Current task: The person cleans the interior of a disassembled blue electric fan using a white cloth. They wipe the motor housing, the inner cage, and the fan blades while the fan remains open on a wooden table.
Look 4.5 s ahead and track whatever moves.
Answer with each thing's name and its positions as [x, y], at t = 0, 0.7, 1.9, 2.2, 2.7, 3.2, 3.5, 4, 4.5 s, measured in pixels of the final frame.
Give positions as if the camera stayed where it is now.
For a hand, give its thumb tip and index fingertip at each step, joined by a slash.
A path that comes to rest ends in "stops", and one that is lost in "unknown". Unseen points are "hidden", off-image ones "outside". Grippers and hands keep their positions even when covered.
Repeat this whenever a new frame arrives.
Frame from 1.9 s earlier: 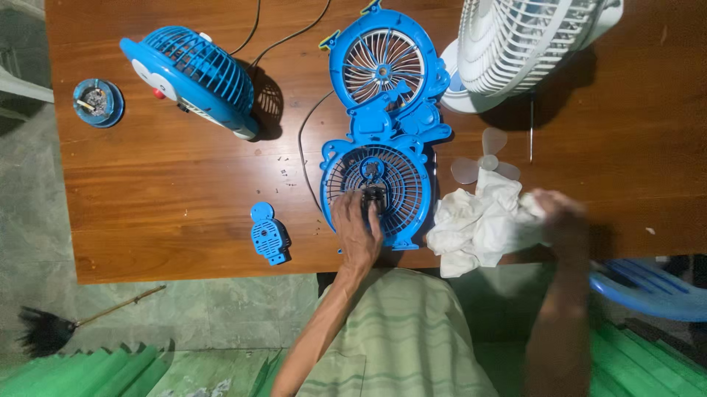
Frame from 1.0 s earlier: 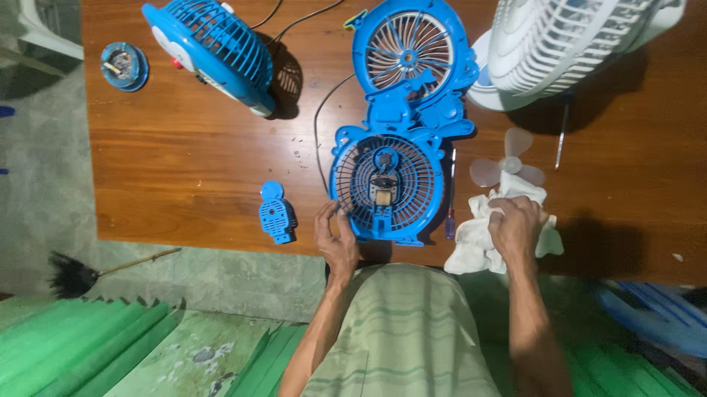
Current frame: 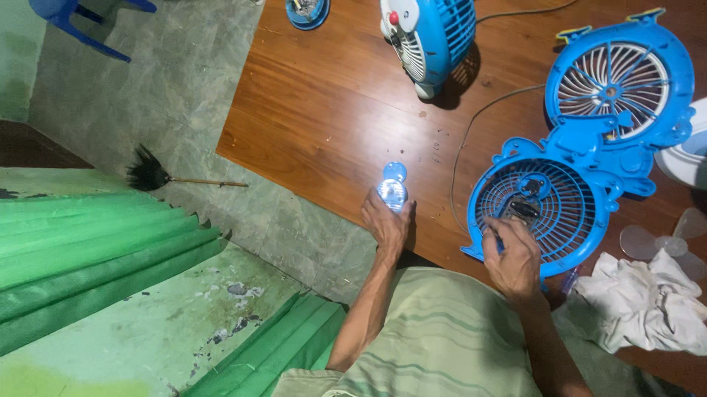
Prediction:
small blue slotted motor cover: [392, 190] [471, 187] [573, 230] [607, 256] [625, 245] [605, 233] [615, 230] [643, 232] [636, 226]
white cloth: [643, 304] [643, 304] [643, 304] [643, 304] [643, 304] [643, 304] [643, 304] [643, 304] [619, 290]
left hand: [410, 204]/[373, 188] [480, 211]/[442, 173] [571, 260]/[564, 211] [608, 287]/[601, 232] [619, 248]/[606, 235] [565, 217]/[587, 233] [572, 217]/[595, 223] [602, 203]/[639, 224] [603, 194]/[644, 221]
right hand: [488, 232]/[488, 218] [505, 225]/[497, 216] [564, 229]/[537, 212] [588, 256]/[568, 237] [611, 252]/[599, 248] [620, 243]/[620, 238] [630, 243]/[629, 236] [656, 251]/[650, 242] [705, 294]/[691, 283]

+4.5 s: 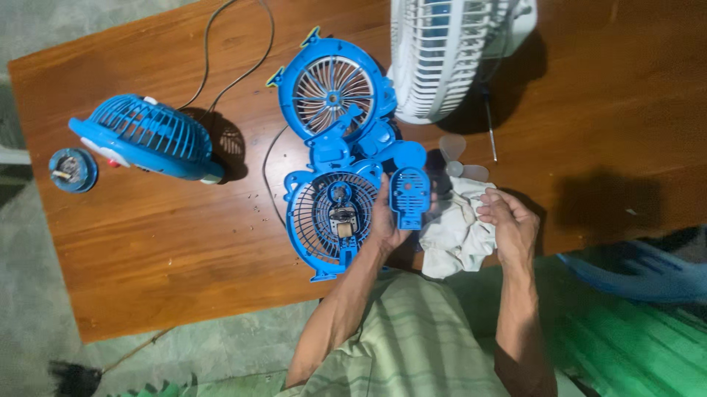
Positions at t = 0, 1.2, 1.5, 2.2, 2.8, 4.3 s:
small blue slotted motor cover: [410, 187] [411, 202] [418, 204] [426, 205] [430, 207] [411, 202]
white cloth: [458, 226] [475, 232] [468, 229] [473, 235] [463, 242] [458, 240]
left hand: [381, 175]/[422, 174] [380, 187]/[418, 190] [386, 187]/[426, 193] [404, 188]/[435, 193] [415, 195]/[436, 204] [385, 183]/[428, 190]
right hand: [494, 197]/[487, 192] [470, 233]/[475, 241] [504, 223]/[520, 215] [510, 215]/[505, 207] [430, 214]/[435, 194] [481, 217]/[472, 203]

